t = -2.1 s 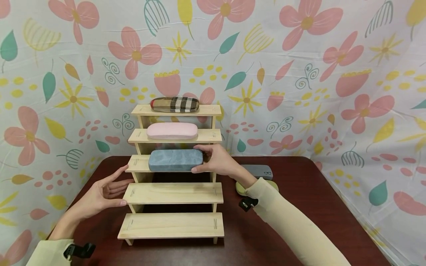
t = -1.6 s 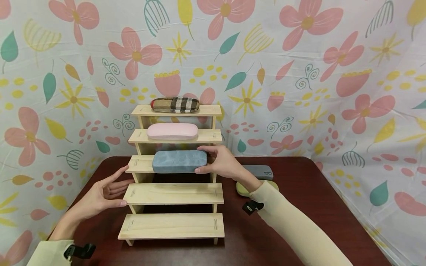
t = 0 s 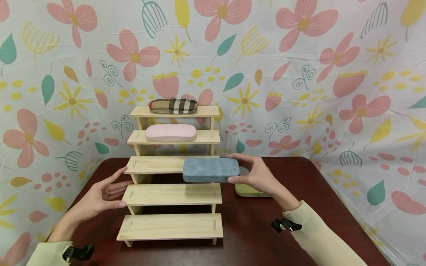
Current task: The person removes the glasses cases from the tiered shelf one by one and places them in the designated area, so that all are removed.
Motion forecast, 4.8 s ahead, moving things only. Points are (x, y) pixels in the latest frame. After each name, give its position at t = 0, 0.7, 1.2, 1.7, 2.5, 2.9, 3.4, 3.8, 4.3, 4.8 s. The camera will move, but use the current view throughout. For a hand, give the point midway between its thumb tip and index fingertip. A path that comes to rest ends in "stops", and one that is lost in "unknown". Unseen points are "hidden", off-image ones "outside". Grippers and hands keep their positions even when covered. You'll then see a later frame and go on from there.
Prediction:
blue glasses case: (211, 170) (234, 173) (253, 176) (265, 183) (266, 200) (265, 203) stops
right hand: (234, 168) (257, 172) (277, 175) (289, 181) (289, 197) (287, 200) (285, 201) (283, 202) stops

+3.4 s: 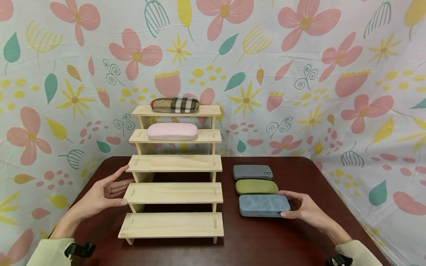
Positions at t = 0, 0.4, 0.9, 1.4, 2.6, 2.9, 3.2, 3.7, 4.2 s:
right hand: (286, 201) (284, 202) (283, 203) (283, 202) (283, 202) (286, 198) (283, 193) (267, 181) (246, 162)

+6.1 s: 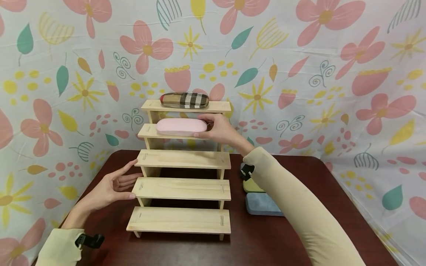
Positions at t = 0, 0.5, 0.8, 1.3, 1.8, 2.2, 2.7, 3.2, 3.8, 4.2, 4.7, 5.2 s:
pink glasses case: (182, 126) (183, 127) (183, 127) (185, 129) (188, 131) (191, 132) (198, 136) (211, 144) (234, 160) (249, 170) (264, 184) (276, 207)
right hand: (202, 126) (203, 127) (202, 126) (204, 128) (208, 128) (211, 130) (219, 135) (234, 144) (256, 161) (272, 171) (288, 186) (299, 207)

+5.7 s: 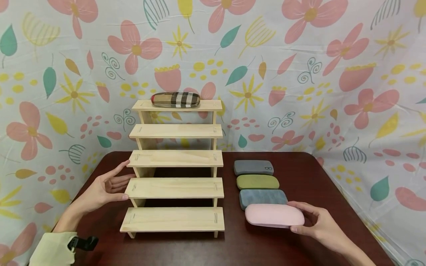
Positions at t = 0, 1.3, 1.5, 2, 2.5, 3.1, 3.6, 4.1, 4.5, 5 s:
right hand: (295, 214) (290, 221) stops

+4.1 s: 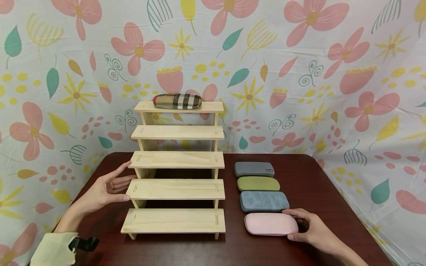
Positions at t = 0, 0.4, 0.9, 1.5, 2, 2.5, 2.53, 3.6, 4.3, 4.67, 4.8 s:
right hand: (292, 222) (291, 222) (291, 223) (298, 216) (290, 193) (273, 170) (272, 168) (240, 127) (216, 109) (208, 102) (206, 100)

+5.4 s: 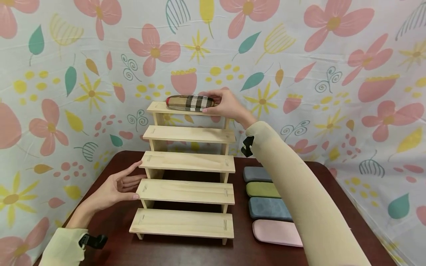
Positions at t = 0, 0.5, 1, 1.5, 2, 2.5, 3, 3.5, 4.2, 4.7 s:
plaid glasses case: (190, 103) (196, 104) (197, 105) (203, 105) (213, 107) (223, 114) (237, 126) (260, 140) (294, 161) (311, 178)
right hand: (208, 103) (217, 103) (217, 104) (221, 104) (233, 105) (244, 113) (260, 126) (284, 142) (317, 163) (335, 181)

